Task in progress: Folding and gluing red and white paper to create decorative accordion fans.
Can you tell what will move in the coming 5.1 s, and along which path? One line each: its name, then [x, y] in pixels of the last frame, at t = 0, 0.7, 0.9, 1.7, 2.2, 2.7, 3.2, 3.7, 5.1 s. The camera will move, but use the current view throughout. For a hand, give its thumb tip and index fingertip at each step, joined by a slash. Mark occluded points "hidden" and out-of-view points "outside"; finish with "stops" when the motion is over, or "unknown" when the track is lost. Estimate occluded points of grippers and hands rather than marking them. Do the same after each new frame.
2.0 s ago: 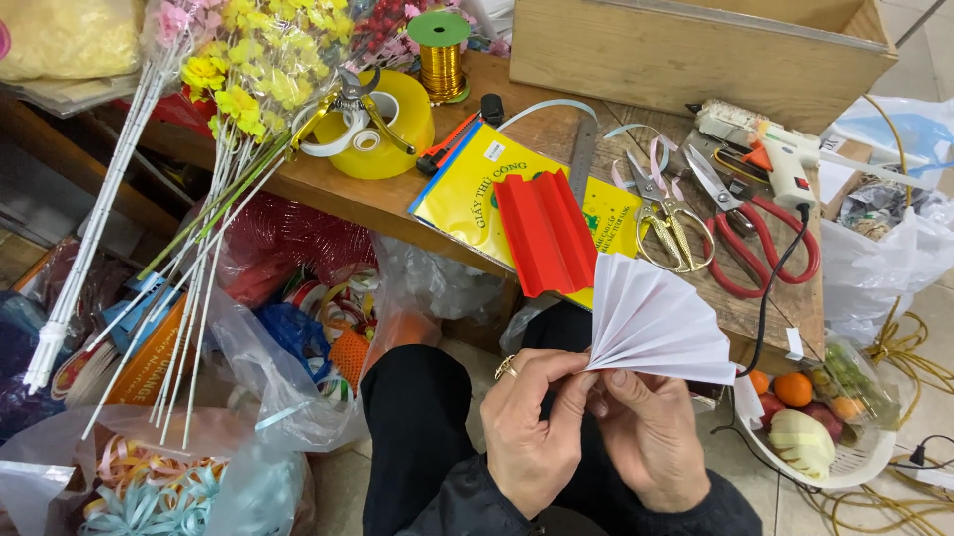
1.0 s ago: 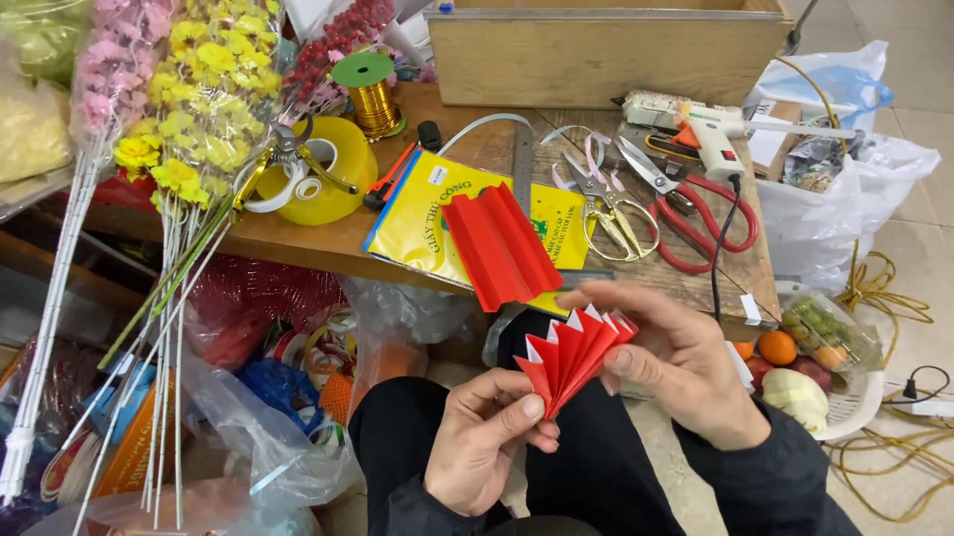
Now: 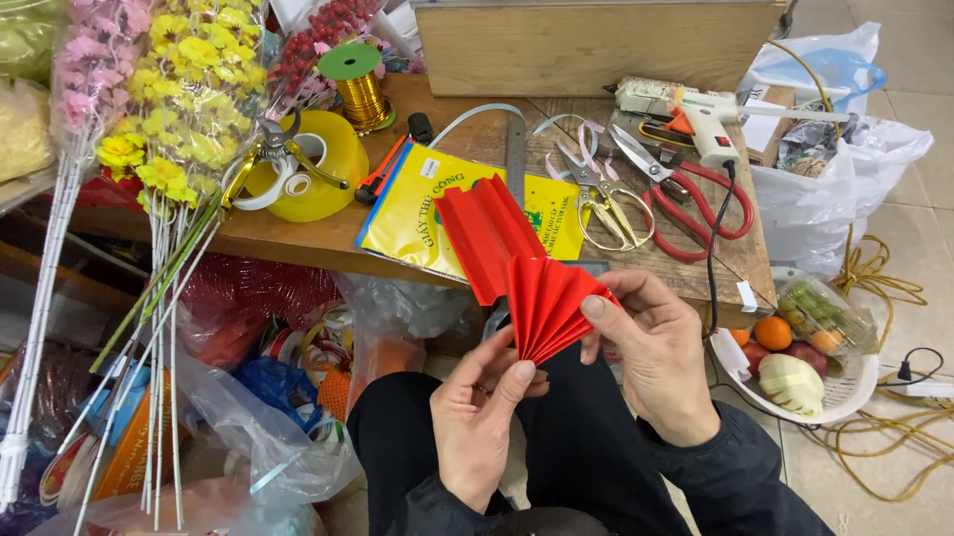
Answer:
red and white folded paper fan: [552, 305] [539, 314] [536, 322] [541, 335] [531, 348] [532, 370] [522, 390] [516, 416] [498, 378]
left hand: [526, 368]/[511, 328] [514, 375]/[503, 358] [509, 385]/[500, 381] [490, 371]/[497, 372] [487, 376]/[496, 378] [497, 390]/[498, 377] [514, 418]/[489, 381] [511, 423]/[505, 411] [452, 392]/[447, 338]
right hand: [589, 303]/[592, 291] [586, 303]/[587, 310] [587, 313]/[580, 318] [524, 362]/[540, 334] [538, 344]/[565, 302] [555, 382]/[565, 348] [577, 382]/[577, 365] [540, 422]/[549, 402] [533, 396]/[546, 384]

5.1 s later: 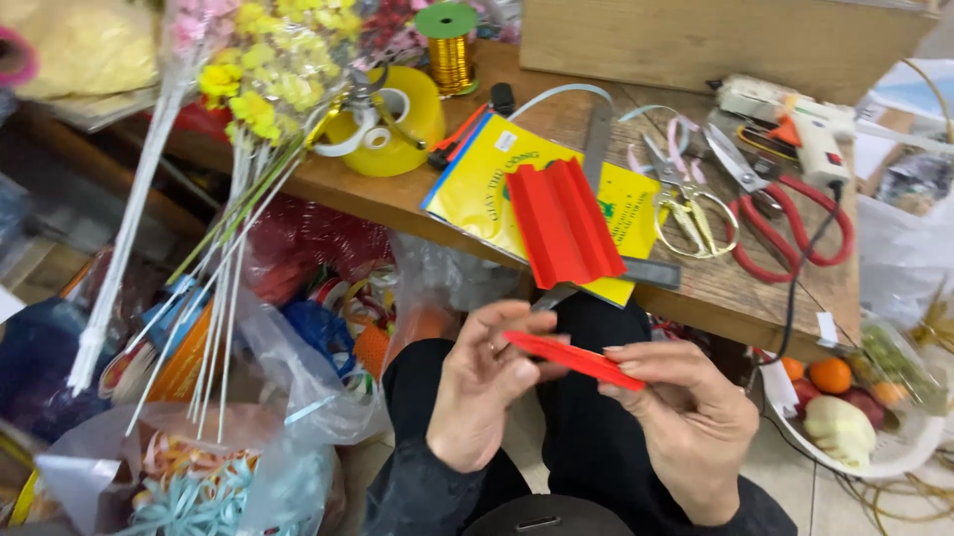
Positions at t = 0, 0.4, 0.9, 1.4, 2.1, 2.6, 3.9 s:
red and white folded paper fan: [575, 360] [564, 361] [576, 358] [576, 350] [571, 375] [587, 391] [457, 328]
left hand: [532, 364]/[528, 311] [533, 354]/[542, 327] [511, 328]/[544, 320] [507, 319]/[527, 324] [572, 356]/[574, 331] [583, 375]/[589, 347] [470, 354]/[473, 325]
right hand: [606, 385]/[625, 376] [598, 390]/[619, 365] [597, 386]/[612, 372] [604, 387]/[616, 374] [608, 371]/[606, 334] [587, 355]/[576, 326] [527, 257]/[580, 198]

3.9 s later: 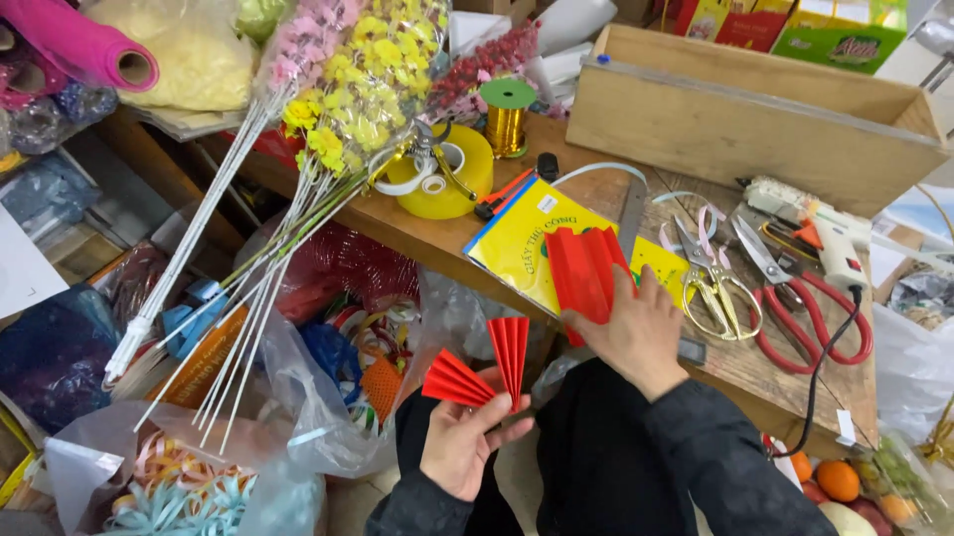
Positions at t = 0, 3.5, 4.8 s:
red and white folded paper fan: [484, 372] [558, 239] [558, 239]
loosely pleated red paper sheet: [587, 274] [626, 228] [626, 228]
left hand: [503, 398]/[506, 370] [427, 265]/[431, 272] [430, 257]/[433, 268]
right hand: [564, 313]/[618, 265] [523, 156]/[521, 161] [524, 98]/[525, 103]

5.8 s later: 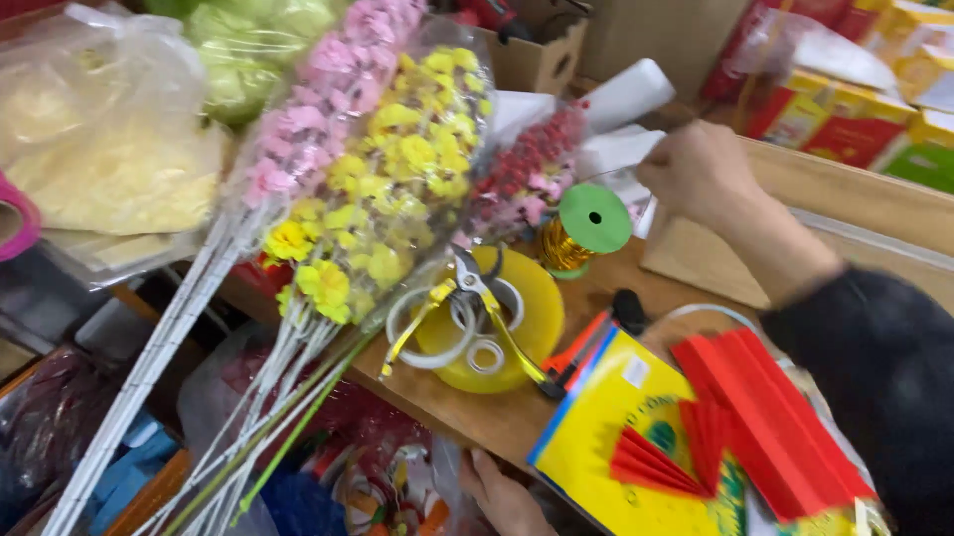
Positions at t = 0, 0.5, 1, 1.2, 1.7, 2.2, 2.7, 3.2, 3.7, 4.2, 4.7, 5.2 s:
red and white folded paper fan: [671, 454] [671, 454] [671, 454] [671, 454] [671, 454] [671, 454] [704, 441] outside outside outside outside outside
green spool of gold twist tie: [581, 232] [709, 295] [705, 295] [691, 286] [666, 279] stops
left hand: [473, 460]/[468, 460] [544, 512]/[508, 484] [653, 321]/[643, 305] [692, 309]/[695, 269] [706, 271]/[696, 310] outside [711, 496]/[699, 475] outside outside outside outside outside
right hand: [648, 208]/[650, 196] [841, 188]/[824, 166] outside/[953, 342] outside/[942, 334] [928, 513]/[895, 472] outside outside outside outside outside outside outside

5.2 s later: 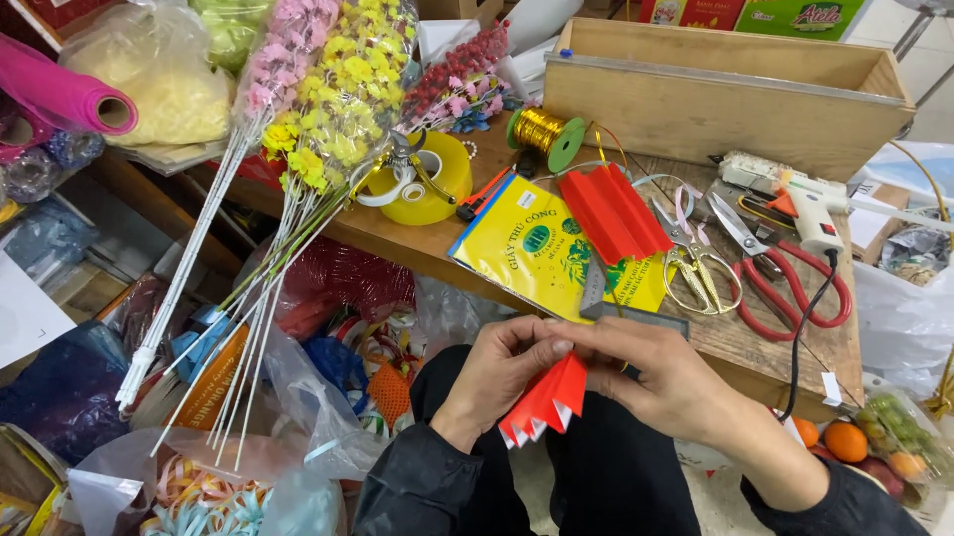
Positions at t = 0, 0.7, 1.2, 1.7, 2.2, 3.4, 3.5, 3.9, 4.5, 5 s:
red and white folded paper fan: [547, 398] [515, 412] [540, 390] [540, 382] [512, 387] [509, 389] [509, 389] [545, 369] [535, 339] [539, 354]
left hand: [565, 343]/[576, 341] [557, 396]/[549, 393] [558, 387]/[562, 384] [559, 377]/[569, 365] [545, 368]/[554, 352] [545, 373]/[553, 370] [546, 371]/[553, 371] [547, 370]/[544, 371] [545, 342]/[551, 331] [549, 344]/[568, 332]
right hand: [578, 379]/[551, 328] [568, 402]/[553, 368] [574, 367]/[550, 355] [585, 350]/[561, 349] [568, 375]/[544, 333] [563, 372]/[550, 357] [559, 371]/[550, 360] [567, 365]/[571, 380] [571, 361]/[560, 313] [576, 331]/[580, 357]

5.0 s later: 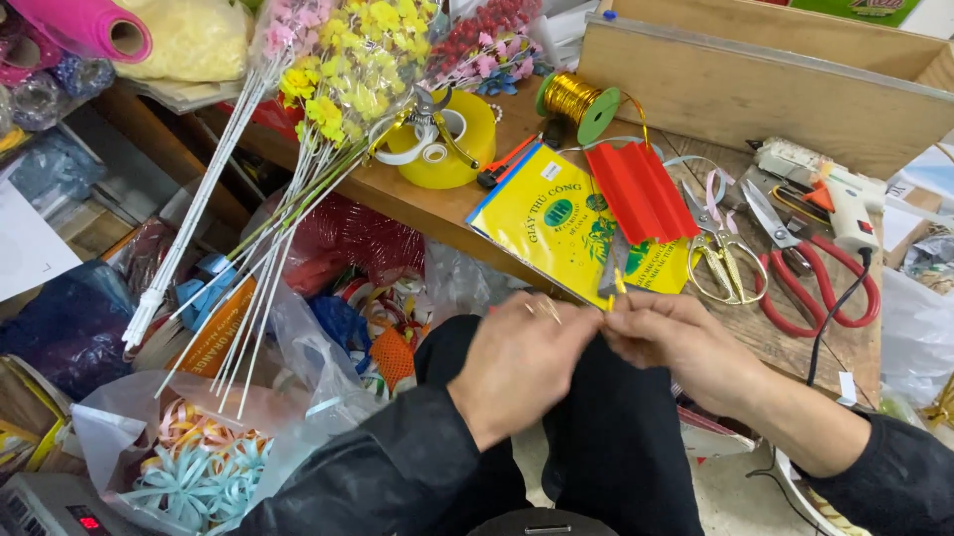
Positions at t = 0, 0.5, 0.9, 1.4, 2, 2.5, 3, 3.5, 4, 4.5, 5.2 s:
red and white folded paper fan: [573, 332] [578, 348] [578, 338] [592, 346] [596, 371] [587, 383] [589, 359] [500, 389] [481, 420] [487, 424] [515, 428]
gold-handled scissors: [718, 250] [718, 250] [718, 250] [718, 250] [718, 250] [718, 250] [718, 250] [718, 250] [723, 247] [647, 445] [710, 405]
left hand: [584, 323]/[603, 312] [587, 351]/[596, 343] [585, 343]/[586, 339] [595, 348]/[600, 339] [589, 370]/[604, 367] [580, 371]/[594, 387] [586, 358]/[594, 357] [529, 336]/[536, 346] [511, 362]/[518, 369] [518, 363]/[525, 368] [539, 367]/[550, 373]
right hand: [609, 311]/[610, 338] [615, 344]/[614, 338] [615, 377]/[600, 302] [614, 339]/[614, 358] [612, 365]/[634, 393] [609, 378]/[624, 402] [603, 345]/[612, 373] [746, 280]/[747, 273] [733, 249]/[734, 241] [676, 506]/[633, 426] [716, 445]/[673, 360]

